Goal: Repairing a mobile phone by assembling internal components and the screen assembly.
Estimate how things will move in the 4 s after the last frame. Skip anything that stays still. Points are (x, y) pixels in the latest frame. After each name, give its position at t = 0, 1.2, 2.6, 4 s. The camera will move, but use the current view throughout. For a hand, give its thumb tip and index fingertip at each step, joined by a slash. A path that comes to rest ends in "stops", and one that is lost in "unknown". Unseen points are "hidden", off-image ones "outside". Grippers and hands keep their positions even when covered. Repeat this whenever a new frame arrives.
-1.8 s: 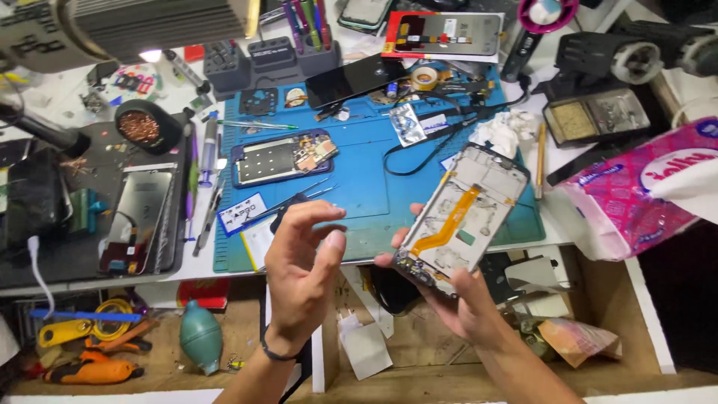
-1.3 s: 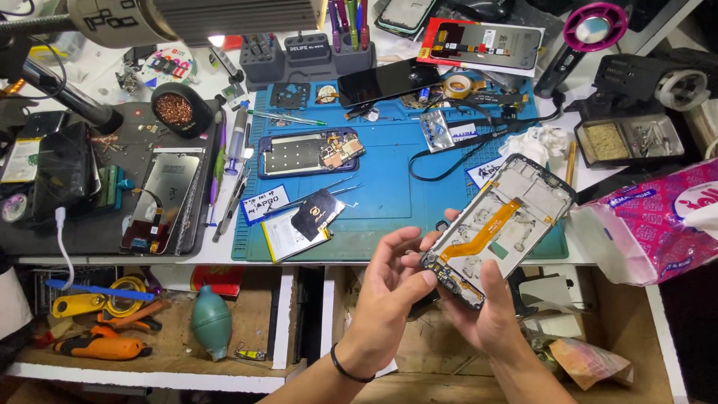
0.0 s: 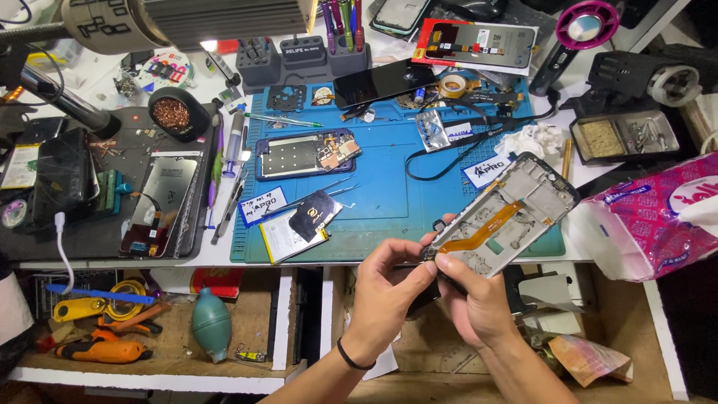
phone frame with orange flex cable: (501, 221) (504, 228) (494, 219) (557, 236)
left hand: (432, 263)/(424, 257) (429, 256)/(417, 254) (433, 264)/(422, 263) (433, 221)/(432, 220)
right hand: (442, 258)/(448, 219) (483, 270)/(452, 205) (441, 262)/(447, 207) (493, 285)/(493, 216)

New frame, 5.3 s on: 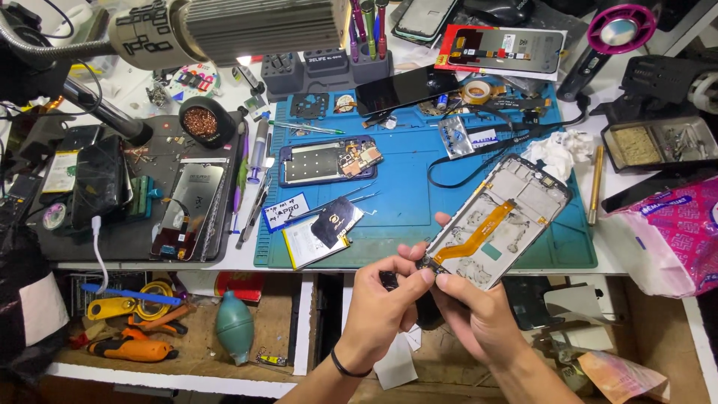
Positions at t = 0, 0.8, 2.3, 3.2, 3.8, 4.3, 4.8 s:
phone frame with orange flex cable: (496, 224) (490, 229) (492, 230) (516, 216) (520, 220) (505, 224) (502, 225)
small black speaker module: (388, 279) (381, 254) (433, 267) (410, 340) (412, 330) (402, 254) (422, 279)
left hand: (429, 270)/(415, 288) (425, 269)/(409, 250) (421, 266)/(415, 261) (402, 337)/(399, 337) (414, 336)/(409, 331) (391, 255)/(421, 248) (419, 299)/(418, 224)
right hand: (440, 278)/(442, 220) (430, 285)/(435, 223) (500, 240)/(449, 218) (527, 231)/(466, 206) (546, 235)/(468, 208) (528, 234)/(459, 213) (529, 236)/(456, 215)

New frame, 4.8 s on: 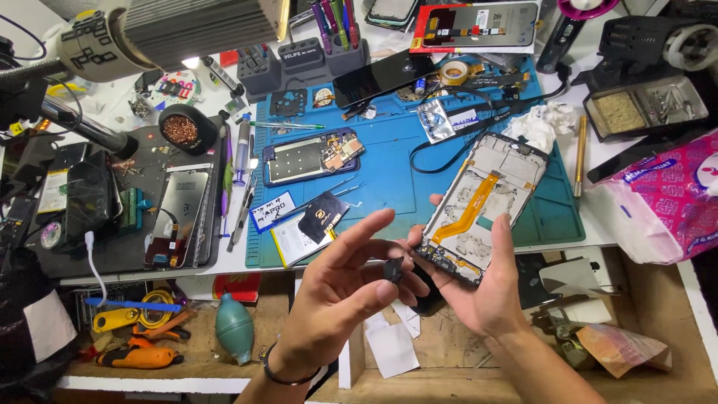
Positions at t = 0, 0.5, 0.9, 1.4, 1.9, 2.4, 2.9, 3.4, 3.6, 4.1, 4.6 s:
phone frame with orange flex cable: (480, 208) (496, 210) (498, 210) (488, 213) (475, 215) (472, 216) (467, 217) (471, 212) (472, 210) (480, 216) (488, 222)
small black speaker module: (393, 269) (426, 278) (448, 278) (457, 279) (452, 285) (452, 285) (450, 286) (449, 284) (447, 285) (442, 283) (446, 289)
left hand: (391, 290)/(389, 214) (421, 277)/(417, 276) (440, 280)/(430, 256) (451, 290)/(441, 260) (444, 291)/(434, 270) (444, 293)/(432, 270) (440, 291)/(433, 271) (441, 285)/(436, 266) (439, 285)/(428, 268) (420, 280)/(431, 290) (434, 275)/(434, 293)
right hand: (506, 217)/(435, 202) (522, 230)/(443, 200) (526, 232)/(442, 201) (522, 230)/(434, 207) (510, 228)/(428, 208) (506, 229)/(427, 210) (500, 229)/(431, 206) (454, 283)/(426, 211) (445, 278)/(425, 215) (449, 279)/(427, 215) (449, 288)/(430, 219)

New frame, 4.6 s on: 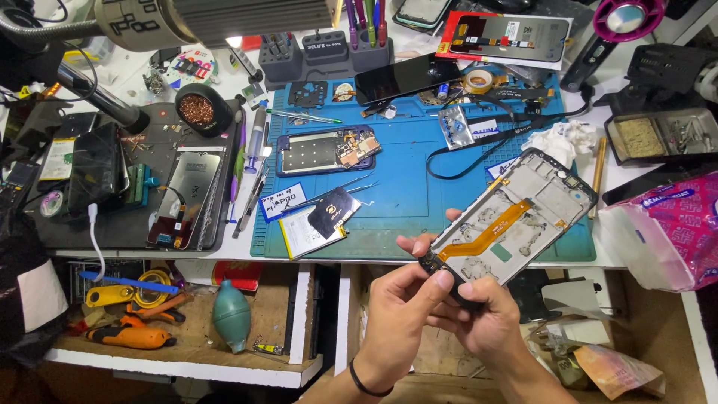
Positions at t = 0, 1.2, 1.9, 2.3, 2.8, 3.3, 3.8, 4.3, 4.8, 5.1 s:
phone frame with orange flex cable: (508, 228) (509, 241) (518, 242) (510, 232) (521, 231) (515, 233) (491, 225) (495, 225) (516, 234) (522, 239)
small black speaker module: (459, 291) (438, 286) (437, 283) (448, 276) (449, 275) (447, 274) (471, 262) (472, 266) (445, 278) (440, 282)
left hand: (448, 276)/(446, 294) (434, 267)/(440, 261) (442, 280)/(441, 258) (435, 266)/(445, 256) (452, 272)/(451, 250) (449, 263)/(453, 244) (417, 258)/(474, 231) (437, 313)/(478, 230) (427, 262)/(448, 247) (433, 267)/(443, 247)
right hand: (464, 289)/(448, 219) (457, 274)/(457, 206) (455, 277)/(455, 211) (468, 265)/(461, 201) (470, 268)/(468, 204) (459, 274)/(465, 200) (485, 261)/(463, 197) (486, 267)/(464, 196) (456, 280)/(462, 207) (453, 275)/(454, 216)

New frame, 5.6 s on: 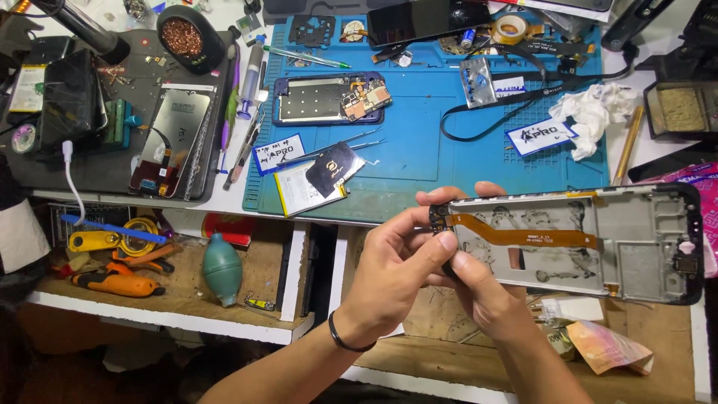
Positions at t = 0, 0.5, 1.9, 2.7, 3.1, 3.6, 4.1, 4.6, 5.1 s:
phone frame with orange flex cable: (561, 241) (558, 220) (563, 215) (559, 213) (555, 214) (559, 216) (550, 224) (546, 219) (552, 210)
small black speaker module: (450, 260) (456, 263) (462, 260) (461, 259) (458, 261) (464, 254) (454, 260) (455, 260) (463, 247)
left hand: (450, 238)/(454, 226) (456, 256)/(455, 232) (444, 252)/(443, 239) (448, 249)/(442, 242) (446, 250)/(439, 245) (449, 248)/(438, 233) (448, 250)/(440, 243) (448, 252)/(441, 238) (455, 272)/(440, 223)
right hand: (459, 250)/(475, 193) (472, 253)/(478, 191) (481, 250)/(478, 188) (478, 251)/(473, 189) (472, 256)/(470, 191) (475, 249)/(479, 191) (471, 256)/(476, 192) (472, 254)/(475, 191) (478, 243)/(482, 183)

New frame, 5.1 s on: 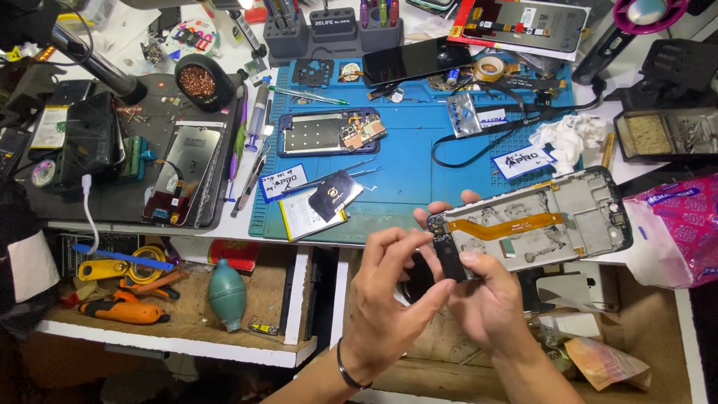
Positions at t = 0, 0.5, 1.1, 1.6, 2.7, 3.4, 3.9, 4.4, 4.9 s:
phone frame with orange flex cable: (527, 222) (528, 223) (523, 228) (524, 229) (527, 230) (526, 230) (528, 231) (530, 228) (539, 233)
left hand: (445, 282)/(428, 236) (443, 273)/(438, 257) (436, 265)/(433, 254) (437, 264)/(432, 248) (447, 276)/(437, 246) (457, 289)/(434, 249) (458, 290)/(438, 249) (431, 275)/(419, 238) (441, 256)/(441, 246)
right hand: (464, 254)/(466, 200) (464, 254)/(465, 199) (464, 252)/(455, 203) (461, 256)/(453, 206) (463, 254)/(458, 205) (462, 255)/(457, 204) (462, 255)/(458, 206) (452, 270)/(459, 207) (455, 265)/(468, 205)

